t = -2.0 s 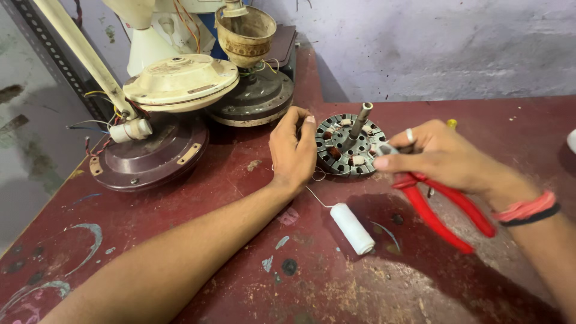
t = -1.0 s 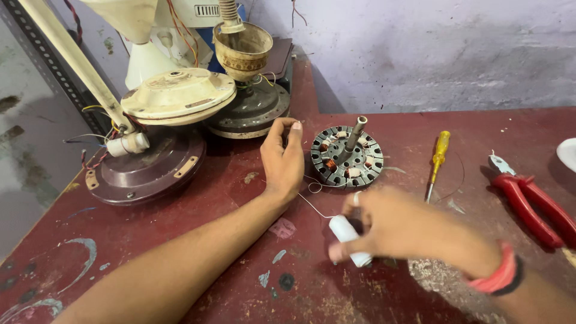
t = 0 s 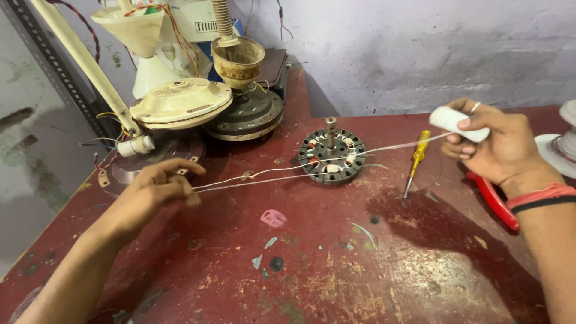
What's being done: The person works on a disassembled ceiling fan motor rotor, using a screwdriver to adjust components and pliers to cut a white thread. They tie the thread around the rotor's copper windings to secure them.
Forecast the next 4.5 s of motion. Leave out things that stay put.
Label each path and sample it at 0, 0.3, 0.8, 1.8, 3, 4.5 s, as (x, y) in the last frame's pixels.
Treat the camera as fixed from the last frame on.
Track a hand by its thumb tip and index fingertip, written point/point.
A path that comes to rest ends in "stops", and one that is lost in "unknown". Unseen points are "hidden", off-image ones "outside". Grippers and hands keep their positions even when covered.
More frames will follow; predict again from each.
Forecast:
small white thread spool: (459, 123) (413, 135) (358, 168) (381, 182) (478, 129) (383, 160)
length of white thread: (261, 177) (267, 168) (298, 177) (277, 158) (256, 169) (179, 209)
left hand: (189, 185)/(203, 177) (223, 169)/(219, 158) (336, 206)/(334, 195) (277, 179)/(266, 133) (169, 127)/(182, 157) (325, 204)/(335, 219)
right hand: (465, 121)/(451, 109) (419, 133)/(404, 129) (364, 159)/(353, 162) (401, 161)/(378, 169) (491, 100)/(481, 117) (397, 117)/(383, 145)

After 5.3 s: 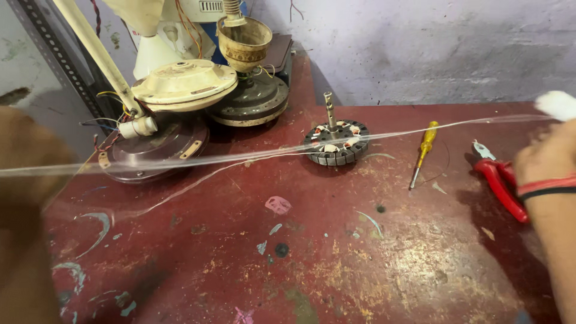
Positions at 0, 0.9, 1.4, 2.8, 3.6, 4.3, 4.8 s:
red-handled cutting pliers: (498, 180) (498, 180) (498, 180) (498, 180) (498, 180) (498, 180) (479, 150)
small white thread spool: (558, 105) (484, 102) (396, 150) (373, 188) (366, 172) (371, 186) (371, 186)
length of white thread: (216, 164) (219, 182) (219, 182) (219, 184) (214, 187) (206, 188) (206, 188)
left hand: (62, 187)/(94, 203) (133, 73)/(106, 57) (339, 210)/(360, 213) (350, 184)/(349, 153) (332, 208)/(341, 208) (337, 194)/(330, 154) (348, 205)/(349, 176)
right hand: (559, 93)/(541, 112) (518, 58)/(496, 85) (427, 111)/(399, 146) (346, 158)/(349, 177) (371, 153)/(376, 172) (476, 168)/(510, 162) (479, 127)/(471, 140)

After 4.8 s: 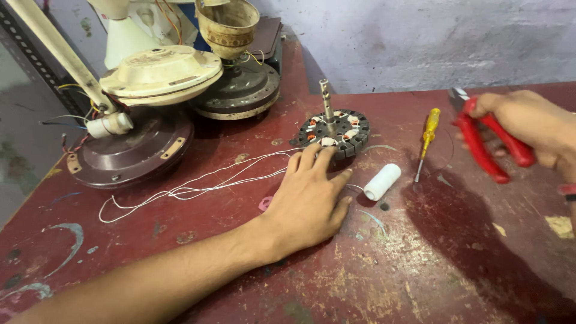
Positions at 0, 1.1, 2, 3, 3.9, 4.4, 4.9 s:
red-handled cutting pliers: (486, 137) (396, 155) (382, 172) (378, 162) (359, 229) stops
small white thread spool: (383, 182) (383, 182) (383, 182) (383, 182) (383, 182) (385, 147) (461, 146)
length of white thread: (193, 187) (194, 186) (192, 189) (187, 191) (177, 193) (179, 191) (183, 191)
left hand: (348, 200)/(348, 168) (346, 191)/(339, 186) (343, 180)/(343, 182) (313, 140)/(300, 178) (296, 146)/(297, 126) (299, 136)/(296, 133) (309, 133)/(305, 129)
right hand: (480, 112)/(471, 126) (409, 166)/(369, 138) (410, 177)/(383, 158) (389, 161)/(392, 158) (384, 188)/(367, 162) (389, 160)/(394, 141) (489, 113)/(507, 105)

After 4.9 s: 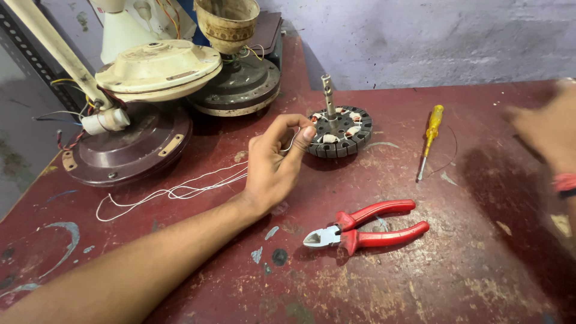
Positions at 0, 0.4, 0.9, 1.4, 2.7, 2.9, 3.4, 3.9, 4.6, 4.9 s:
small white thread spool: (460, 142) (546, 138) stops
left hand: (311, 130)/(308, 126) (327, 151)/(331, 143) (327, 151)/(324, 140) (307, 129)/(311, 123) (311, 136)/(315, 122) stops
right hand: (494, 110)/(513, 101) (337, 158)/(326, 151) (352, 146)/(346, 150) (464, 105)/(463, 98) (464, 135)/(465, 131) (443, 138)/(449, 130) (493, 138)/(493, 130) (480, 159)/(469, 142) (463, 142)/(463, 134) (443, 138)/(444, 129)

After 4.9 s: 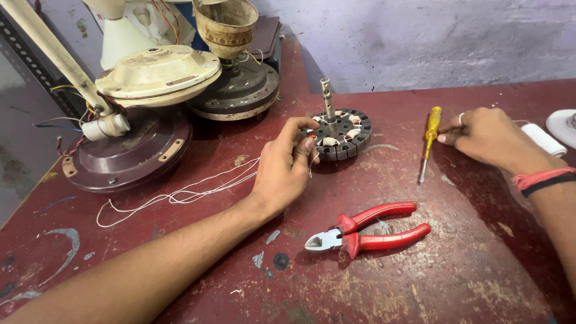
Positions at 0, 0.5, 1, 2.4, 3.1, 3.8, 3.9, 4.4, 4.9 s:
yellow screwdriver: (430, 140) (420, 141) (413, 142) stops
left hand: (313, 140)/(315, 126) (313, 140)/(315, 125) (312, 140)/(316, 127) (313, 140)/(315, 126) (312, 138)/(315, 126) (314, 138)/(316, 130) (313, 138)/(315, 130) (310, 132)/(314, 122) (324, 144)/(331, 128)
right hand: (441, 139)/(442, 131) (433, 136)/(430, 134) (479, 197)/(449, 142) (452, 175)/(440, 145) (475, 130)/(470, 121) (481, 245)/(480, 230) (482, 250)/(481, 234) (489, 184)/(487, 164) (375, 126)/(371, 123)

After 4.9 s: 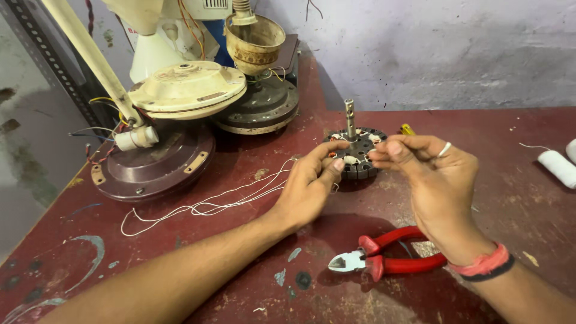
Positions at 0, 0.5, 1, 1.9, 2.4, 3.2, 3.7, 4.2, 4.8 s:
left hand: (343, 162)/(349, 146) (350, 178)/(354, 176) (342, 164)/(344, 167) (337, 179)/(339, 185) (319, 160)/(328, 169) (334, 159)/(342, 168) (342, 172)/(350, 183) (347, 174)/(354, 184) (314, 149)/(324, 150)
right hand: (396, 147)/(390, 143) (410, 132)/(404, 132) (388, 150)/(375, 146) (438, 135)/(441, 137) (341, 209)/(340, 190) (340, 178)/(344, 171) (360, 178)/(359, 170) (370, 166)/(369, 139) (377, 160)/(370, 156)

